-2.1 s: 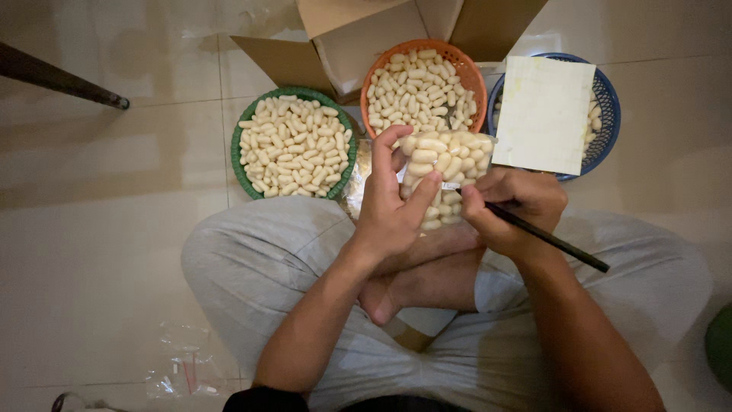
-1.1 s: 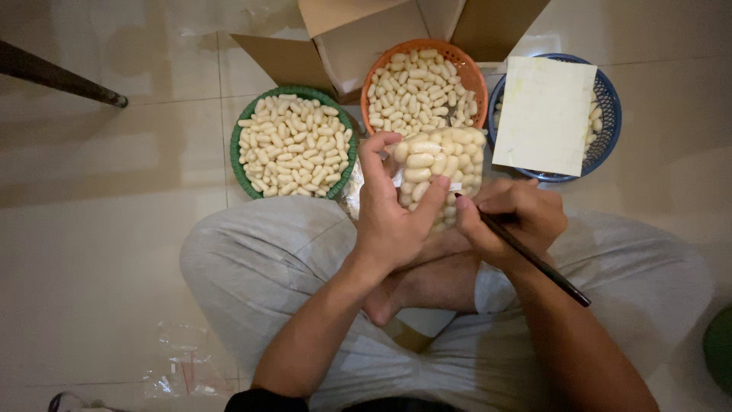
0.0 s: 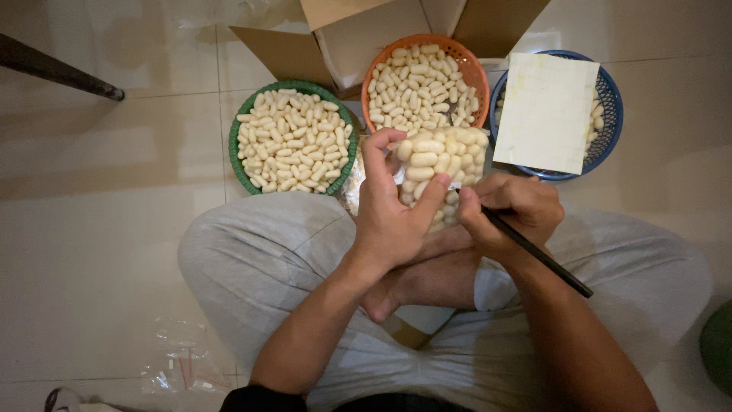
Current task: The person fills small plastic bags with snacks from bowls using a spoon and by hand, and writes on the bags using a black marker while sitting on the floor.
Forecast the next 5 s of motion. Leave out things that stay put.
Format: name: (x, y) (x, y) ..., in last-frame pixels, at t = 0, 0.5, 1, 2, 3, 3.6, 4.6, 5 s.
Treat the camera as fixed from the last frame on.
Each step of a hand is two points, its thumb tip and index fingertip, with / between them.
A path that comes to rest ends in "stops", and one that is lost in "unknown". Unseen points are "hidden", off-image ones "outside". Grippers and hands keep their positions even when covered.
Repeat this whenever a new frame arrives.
small filled snack bag with label: (443, 174) (442, 173) (442, 173) (443, 176) (438, 170) (431, 159) (413, 129) (410, 130)
black marker: (526, 244) (529, 245) (532, 243) (547, 243) (562, 226) (555, 172) (472, 126) (464, 131)
left hand: (442, 178)/(399, 134) (441, 176)/(397, 132) (442, 174)/(398, 133) (438, 176)/(399, 135) (426, 164)/(391, 123) (404, 144)/(394, 121) (375, 74)/(325, 45) (296, 51)/(275, 17)
right hand: (456, 190)/(480, 213) (459, 188)/(482, 212) (461, 189)/(482, 211) (472, 190)/(494, 213) (499, 174)/(513, 190) (508, 163)/(509, 161) (426, 133)/(434, 135) (420, 143)/(426, 136)

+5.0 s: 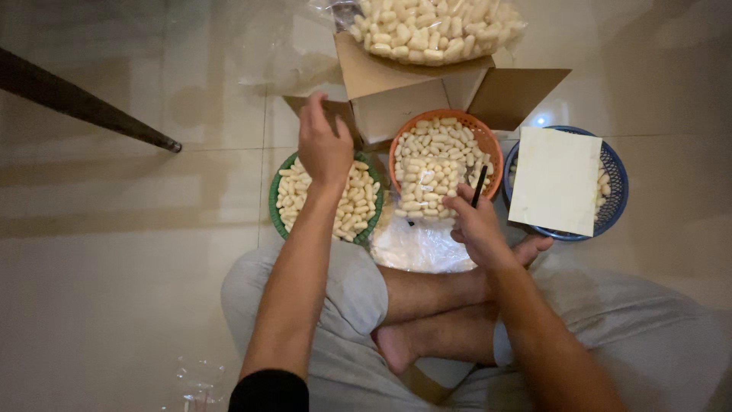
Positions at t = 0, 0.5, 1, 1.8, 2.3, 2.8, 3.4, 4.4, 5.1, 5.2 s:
small filled snack bag with label: (430, 188) (440, 174) (434, 161) hidden hidden hidden hidden hidden hidden hidden
black marker: (478, 190) (502, 189) (517, 195) (529, 75) (534, 61) (542, 84) (471, 207) (494, 209) (472, 245) (471, 250)
black marker cap: (409, 220) (409, 220) (409, 220) (409, 220) (409, 220) (409, 220) hidden (420, 226) (425, 229) (429, 235)
left hand: (337, 121)/(323, 96) (428, 191)/(412, 162) (430, 175)/(417, 157) (432, 85)/(414, 89) (443, 76)/(429, 79) (459, 66)/(446, 72) (409, 232)/(409, 229) (422, 232)/(420, 222) (427, 231)/(432, 225) (427, 236)/(435, 231)
right hand: (439, 199)/(445, 193) (458, 182)/(459, 174) (460, 177)/(462, 171) (480, 91)/(494, 63) (487, 80)/(486, 67) (496, 96)/(495, 80) (465, 207)/(467, 214) (484, 189)/(480, 190) (452, 233)/(447, 232) (452, 241)/(448, 241)

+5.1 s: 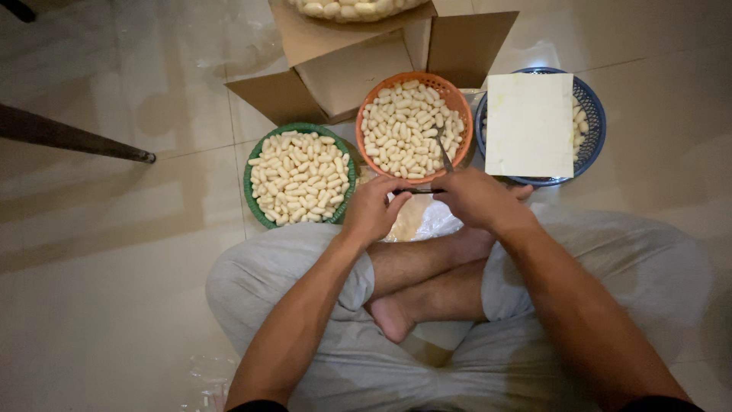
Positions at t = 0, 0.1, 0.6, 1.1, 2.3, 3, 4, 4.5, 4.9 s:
black marker: (444, 191) (443, 197) (520, 118) (528, 137) stops
black marker cap: (404, 191) (409, 197) (503, 94) (519, 111) stops
small clear plastic bag: hidden hidden hidden hidden (436, 205) (427, 172) (421, 201) (426, 195) (420, 142)
left hand: (408, 195)/(413, 188) (410, 200)/(417, 194) (391, 170)/(365, 133) (389, 167)/(386, 166) (461, 267)/(448, 187) (399, 179)/(406, 177) (410, 204)/(409, 181) (432, 208)/(418, 186) (424, 195)/(416, 172)
right hand: (434, 192)/(429, 193) (435, 201)/(432, 203) (511, 117)/(517, 119) (512, 132)/(536, 115) (454, 173)/(461, 188) (473, 154)/(463, 132) (442, 198)/(447, 191) (444, 184)/(450, 176) (427, 187)/(437, 179)

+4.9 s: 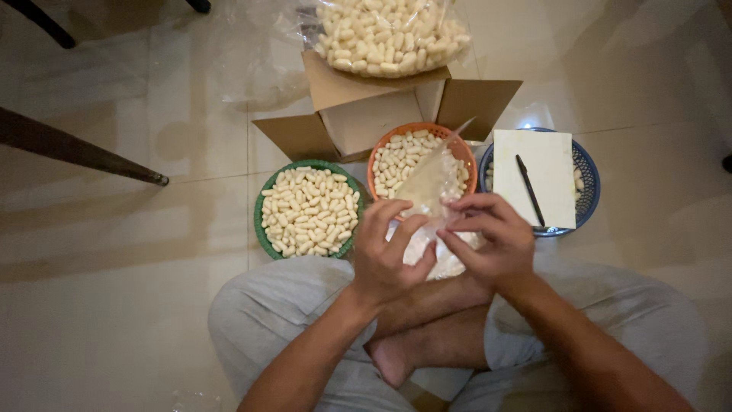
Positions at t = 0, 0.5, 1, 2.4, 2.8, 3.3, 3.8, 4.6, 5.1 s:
small clear plastic bag: (432, 189) (403, 203) (405, 205) (413, 208) (408, 213) (414, 225) (432, 216) (435, 228) (435, 229)
left hand: (433, 239)/(428, 217) (393, 242)/(399, 211) (412, 234)/(406, 239) (406, 224)/(394, 230) (396, 229)/(385, 246) (434, 255)/(422, 271) (445, 286)/(421, 188) (435, 272)/(430, 198) (420, 247)/(410, 189)
right hand: (437, 231)/(447, 225) (423, 234)/(430, 230) (416, 249)/(420, 224) (443, 251)/(414, 218) (444, 235)/(426, 242) (434, 238)/(425, 237) (439, 257)/(441, 184) (452, 240)/(440, 235) (449, 246)/(448, 231)

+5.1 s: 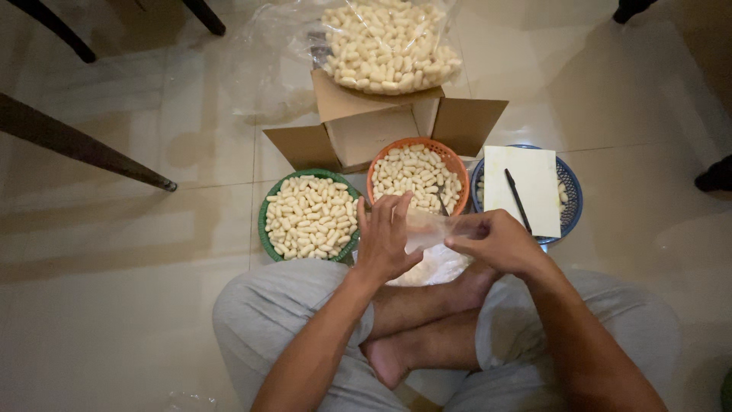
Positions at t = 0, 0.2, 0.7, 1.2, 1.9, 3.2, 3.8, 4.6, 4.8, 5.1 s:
small clear plastic bag: (432, 230) (438, 226) (443, 223) (435, 221) (441, 230) (415, 201) (395, 190) (399, 194) (399, 194) (407, 195)
metal spoon: (443, 203) (443, 203) (443, 203) (443, 203) (443, 203) (443, 203) (456, 196) (467, 178) (473, 179) (488, 165)
left hand: (418, 249)/(410, 192) (418, 253)/(406, 189) (435, 264)/(415, 192) (423, 251)/(412, 198) (426, 262)/(422, 210) (414, 244)/(390, 194) (401, 235)/(371, 189) (403, 242)/(376, 193) (403, 241)/(375, 191) (402, 244)/(379, 199)
right hand: (445, 245)/(445, 232) (456, 241)/(452, 217) (471, 234)/(469, 212) (482, 213)/(464, 203) (494, 222)/(458, 218) (463, 195)/(460, 187) (458, 205)/(465, 207) (490, 171)/(482, 172) (501, 173)/(492, 173) (521, 163)/(513, 161)

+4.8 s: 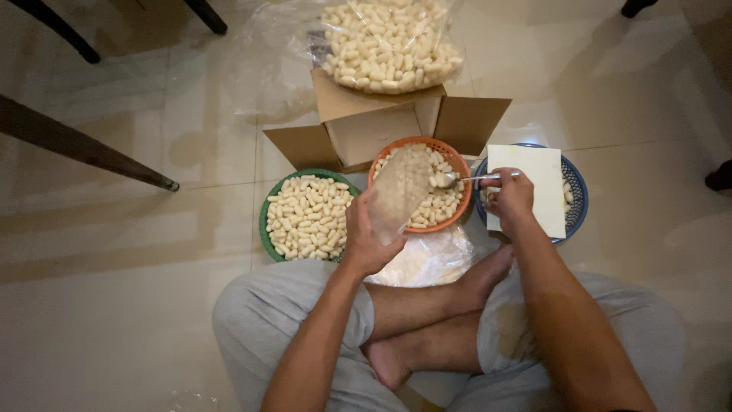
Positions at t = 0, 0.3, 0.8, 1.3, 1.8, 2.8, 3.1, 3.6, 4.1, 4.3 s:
small clear plastic bag: (399, 195) (408, 196) (422, 197) (405, 193) (384, 195) (387, 193) stops
metal spoon: (475, 179) (490, 164) (510, 154) (520, 145) (469, 174) (466, 177) (465, 178) (469, 182) (458, 186) (475, 185)
left hand: (404, 242)/(374, 192) (402, 244)/(379, 200) (407, 250)/(385, 204) (412, 234)/(384, 198) (412, 234)/(376, 192) stops
right hand: (503, 172)/(494, 172) (524, 162)/(516, 160) (552, 143)/(541, 142) (568, 135)/(555, 139) (491, 164)/(481, 164) (494, 171)/(483, 171) (489, 173)/(478, 173) (499, 175)/(489, 175) (485, 181)/(475, 178) (499, 182)/(488, 180)

